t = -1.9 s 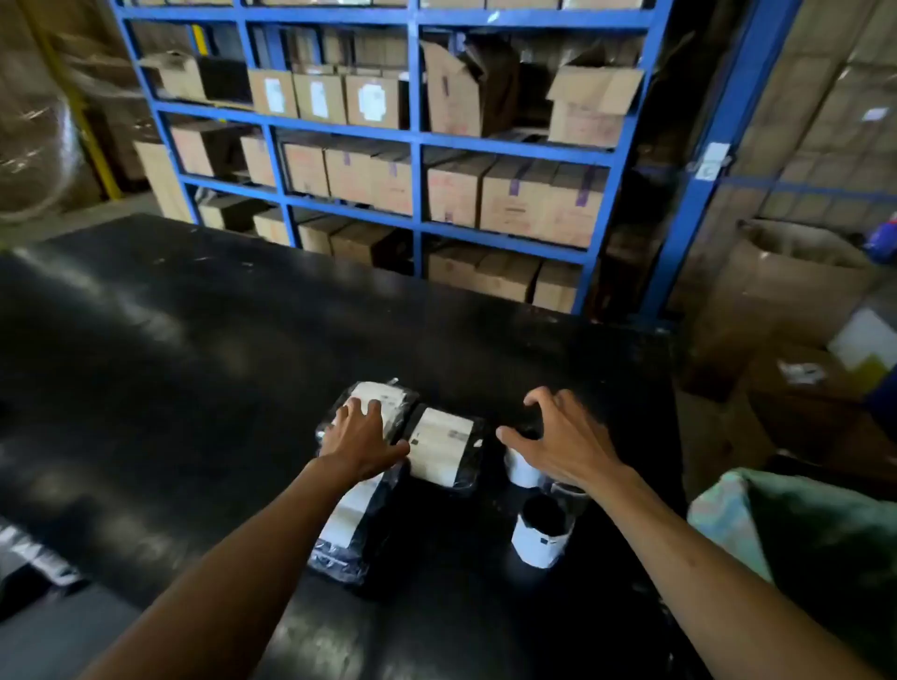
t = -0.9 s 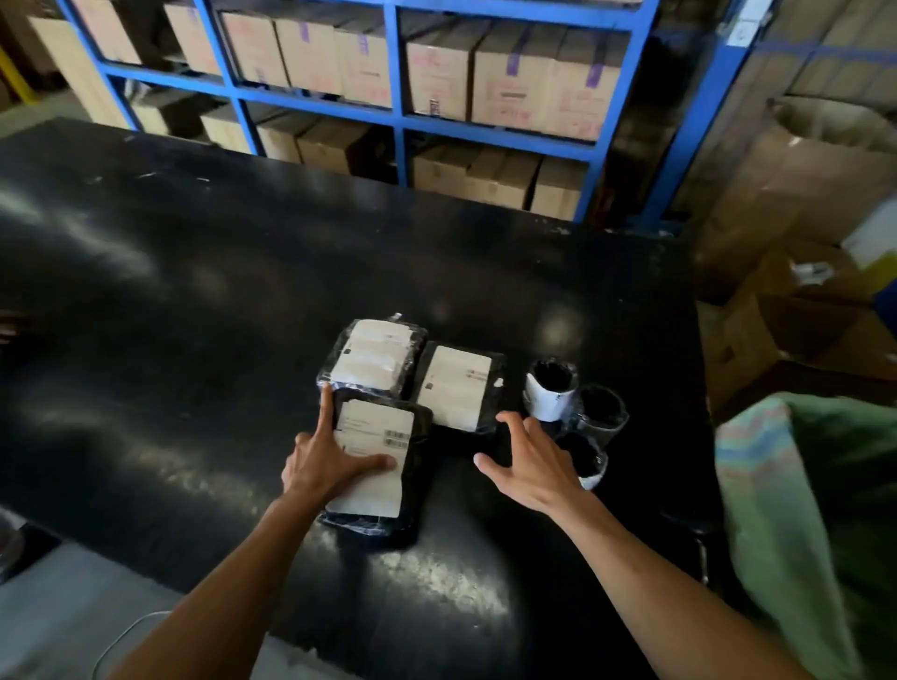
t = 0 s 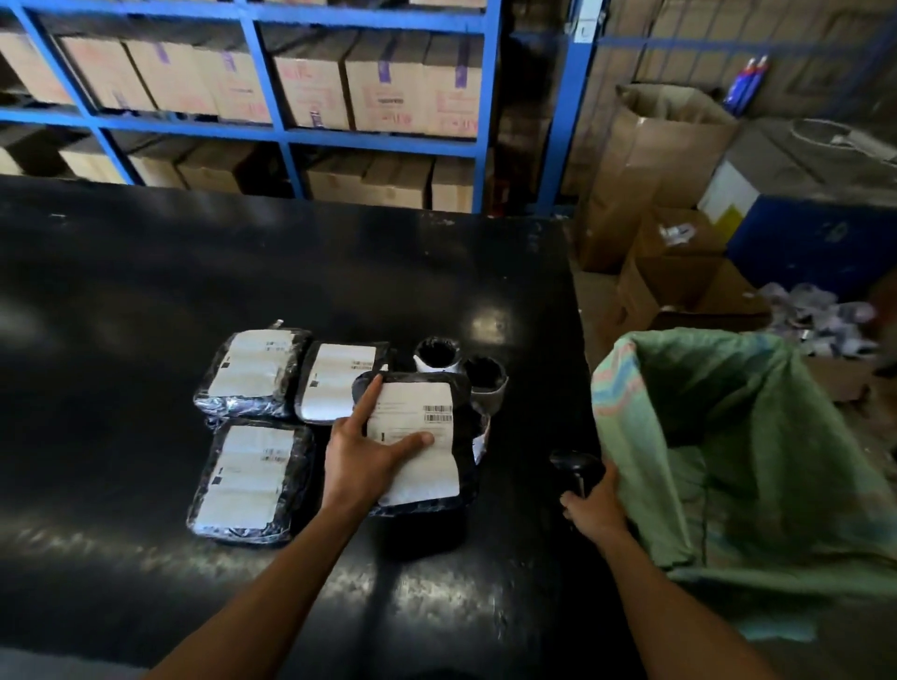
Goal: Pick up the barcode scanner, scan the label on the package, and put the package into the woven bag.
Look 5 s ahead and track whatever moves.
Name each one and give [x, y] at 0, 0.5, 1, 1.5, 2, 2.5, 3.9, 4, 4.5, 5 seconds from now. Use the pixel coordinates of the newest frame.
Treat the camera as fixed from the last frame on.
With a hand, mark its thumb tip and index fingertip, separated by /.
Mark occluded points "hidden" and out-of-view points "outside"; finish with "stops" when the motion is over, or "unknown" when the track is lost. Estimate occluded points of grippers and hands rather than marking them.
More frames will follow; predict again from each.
black handheld barcode scanner: [579, 480] [471, 398] [427, 406] [423, 408] [430, 521] [428, 529] stops
black wrapped package with white label: [416, 442] [369, 420] [350, 428] [337, 429] [281, 437] [385, 415] [616, 466] [609, 471] [619, 466] hidden
left hand: [430, 437]/[379, 376] [389, 412]/[327, 366] [361, 419]/[295, 379] [349, 419]/[280, 385] [280, 425]/[198, 403] [392, 402]/[332, 363] [646, 364]/[625, 334] [644, 363]/[625, 332] [652, 364]/[620, 332] [488, 360]/[461, 356]
right hand: [562, 500]/[596, 461] [470, 413]/[473, 350] [408, 371]/[421, 363] [395, 398]/[418, 368] [408, 512]/[431, 469] [447, 387]/[460, 375] [643, 437]/[654, 437] [637, 443]/[646, 442] [653, 436]/[671, 434] [606, 335]/[623, 333]

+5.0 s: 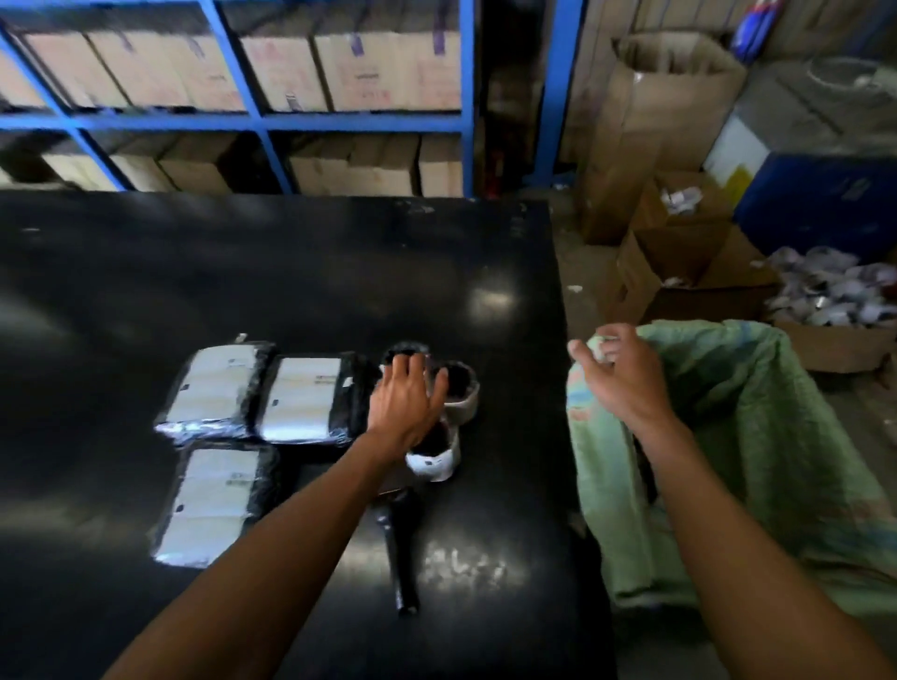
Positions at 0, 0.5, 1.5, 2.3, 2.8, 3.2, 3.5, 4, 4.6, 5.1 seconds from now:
black handheld barcode scanner: [399, 544] [399, 544] [366, 529] [271, 513] [353, 530] [364, 547] stops
black wrapped package with white label: [214, 502] [214, 502] [224, 529] [220, 525] [197, 513] [258, 477] [403, 427] [699, 432] [626, 534] [617, 540]
left hand: [444, 374]/[420, 367] [242, 476]/[202, 453] [228, 537]/[168, 488] [218, 538]/[167, 484] [186, 521]/[131, 475] [246, 490]/[199, 434] [406, 444]/[366, 378] [667, 366]/[623, 330] [630, 381]/[593, 345] [631, 383]/[594, 343]
right hand: [570, 342]/[592, 336] [333, 500]/[368, 455] [336, 537]/[347, 490] [213, 486]/[247, 468] [313, 521]/[347, 485] [340, 517]/[378, 486] [456, 397]/[482, 381] [742, 409]/[755, 395] [642, 505]/[648, 489] [622, 569]/[628, 491]

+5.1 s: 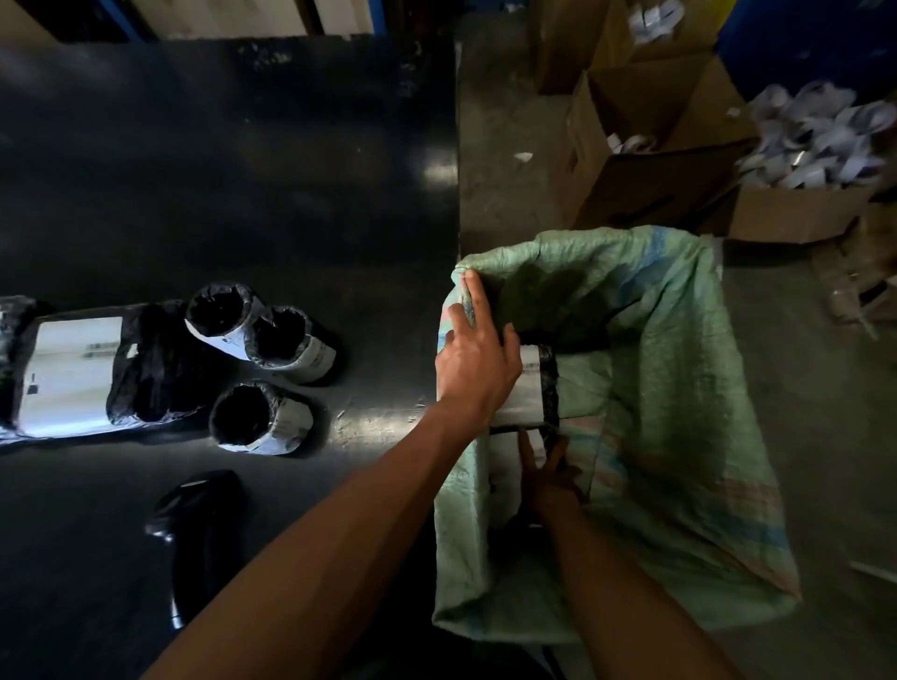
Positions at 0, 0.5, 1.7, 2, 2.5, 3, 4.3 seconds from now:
black handheld barcode scanner: [192, 544] [192, 544] [192, 544] [195, 544] [172, 486] [155, 453] [176, 519]
black wrapped package with white label: [81, 374] [81, 374] [81, 374] [87, 380] [78, 400] [88, 403] outside
left hand: [508, 328]/[462, 275] [506, 335]/[463, 277] [66, 362]/outside [108, 407]/[22, 344] [106, 429]/outside [107, 429]/[37, 332] outside
right hand: [508, 514]/[525, 429] [504, 522]/[531, 438] [100, 485]/[164, 425] [94, 570]/[204, 488] [109, 506]/[126, 461] [89, 462]/[115, 412] [119, 519]/[172, 466]

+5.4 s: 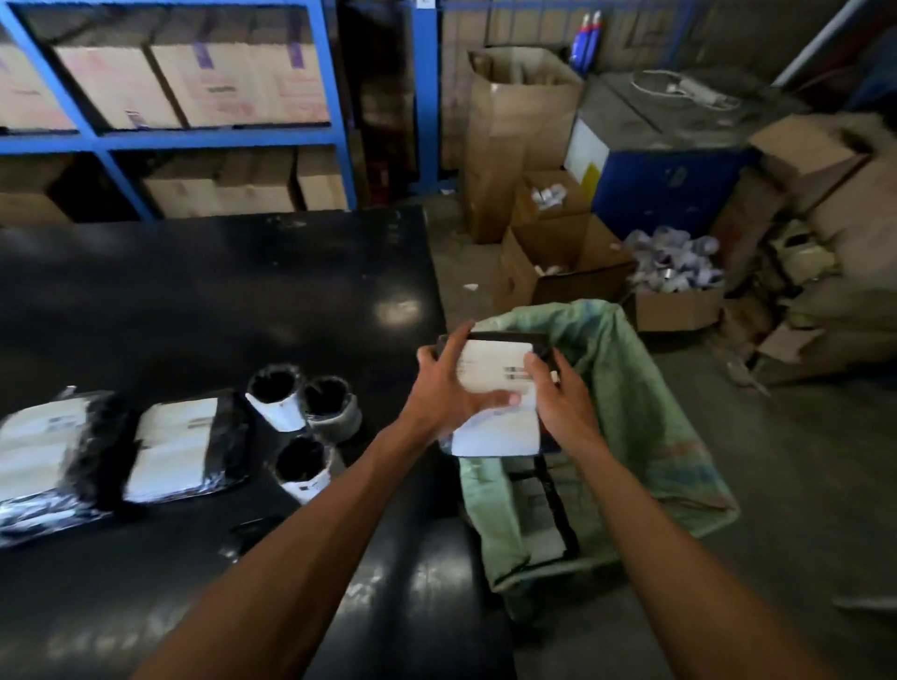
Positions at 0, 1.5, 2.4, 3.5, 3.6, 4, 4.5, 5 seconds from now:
black handheld barcode scanner: [249, 543] [249, 543] [249, 543] [237, 500] [229, 477] [218, 467] [230, 488] [256, 571]
black wrapped package with white label: [496, 395] [510, 439] hidden hidden hidden hidden hidden hidden
black wrapped package with white label: [182, 449] [182, 449] [182, 449] [176, 450] [176, 454] [153, 469] [123, 476] [83, 496]
left hand: [516, 400]/[469, 323] [502, 350]/[474, 322] [186, 430]/[157, 427] [206, 460]/[153, 403] [205, 455]/[161, 407] [188, 475]/[138, 418] [164, 481]/[109, 420] [126, 494]/[50, 440]
right hand: [531, 356]/[534, 348] [511, 406]/[533, 396] [256, 441]/[269, 409] [213, 492]/[229, 462] [205, 466]/[225, 439] [172, 426]/[212, 418] [194, 483]/[221, 442] [221, 563]/[271, 509]

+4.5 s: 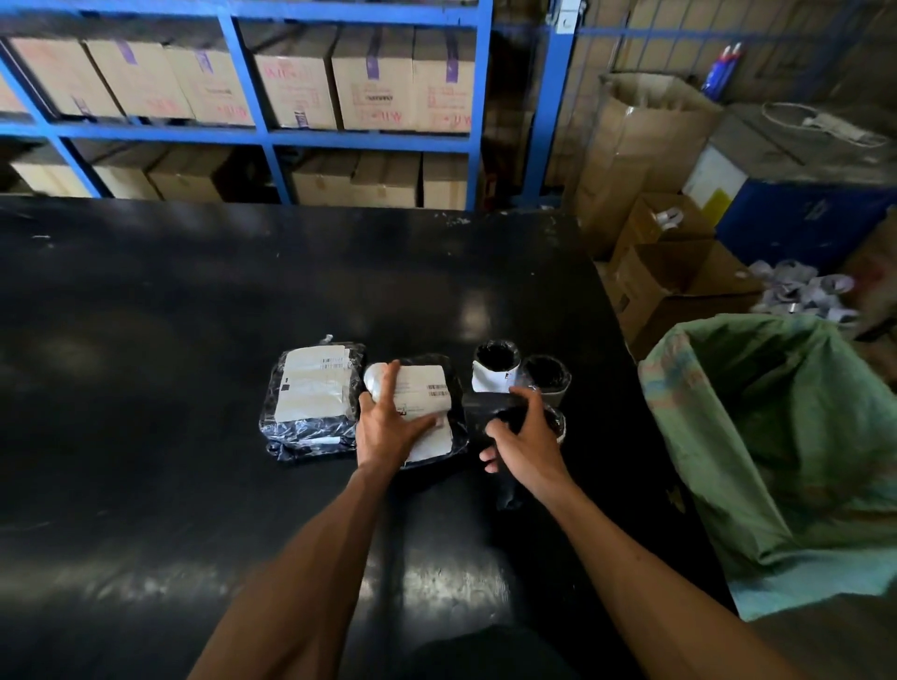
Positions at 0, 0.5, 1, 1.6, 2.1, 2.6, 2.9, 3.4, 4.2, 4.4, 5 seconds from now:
black handheld barcode scanner: [505, 435] [497, 517] [501, 519] [501, 519] [501, 519] [501, 519] [501, 519] [501, 519] [501, 519] [501, 519] [457, 458]
black wrapped package with white label: [418, 411] [406, 420] [628, 379] [771, 479] [725, 519] [719, 526] [723, 526] [729, 519] stops
left hand: [441, 421]/[399, 363] [429, 425]/[371, 371] [655, 390]/[604, 320] [774, 390]/[708, 367] [751, 400]/[695, 367] [737, 408]/[694, 372] [739, 411]/[698, 373] [712, 424]/[685, 370] [421, 361]/[394, 349] [356, 388]/[303, 373] [349, 375]/[290, 341]
right hand: [489, 424]/[505, 393] [485, 501]/[512, 463] [660, 340]/[663, 323] [801, 448]/[794, 442] [718, 481]/[736, 466] [702, 517]/[709, 470] [700, 508]/[719, 465] [740, 459]/[751, 444] [529, 393]/[535, 381] [467, 444]/[492, 424] [443, 449]/[448, 427]

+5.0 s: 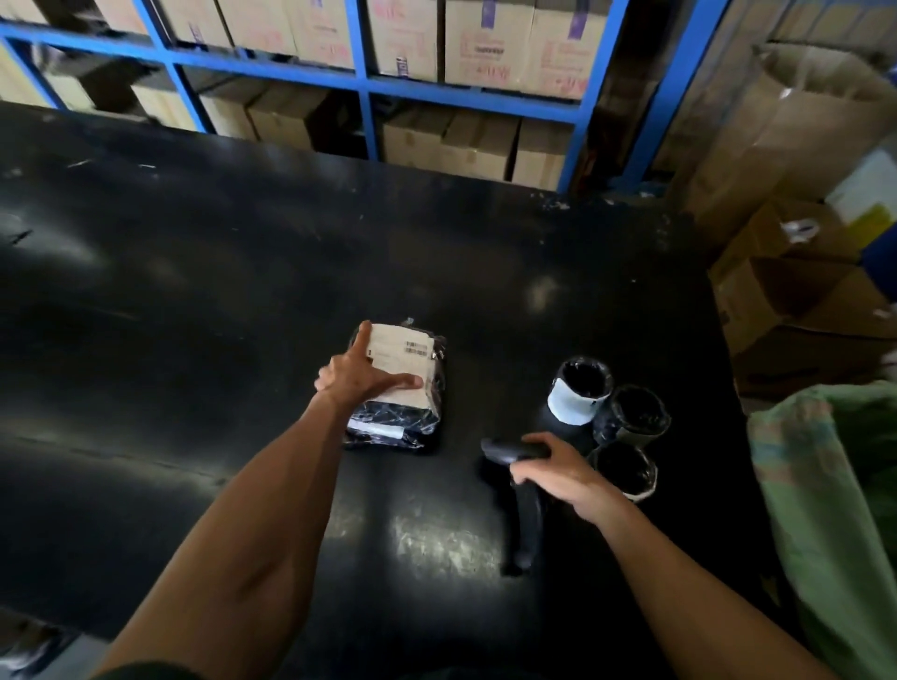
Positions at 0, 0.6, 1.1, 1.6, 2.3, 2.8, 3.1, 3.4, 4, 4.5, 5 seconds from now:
black handheld barcode scanner: [523, 487] [554, 400] [568, 423] [548, 500] [547, 541] stops
black wrapped package with white label: [398, 369] [435, 380] [460, 394] [444, 405] [641, 414] outside [883, 503] [795, 496] [818, 504] outside hidden
left hand: [424, 376]/[366, 321] [466, 396]/[400, 332] [490, 415]/[428, 339] [476, 411]/[401, 352] [670, 421]/[575, 351] outside/[872, 384] unknown
right hand: [513, 480]/[518, 449] [537, 386]/[547, 365] [547, 401]/[567, 375] [541, 481]/[570, 458] [711, 398]/[715, 383] outside outside [831, 479]/[832, 470] [857, 471]/[866, 467] [855, 415]/[854, 396] [553, 500]/[570, 458]

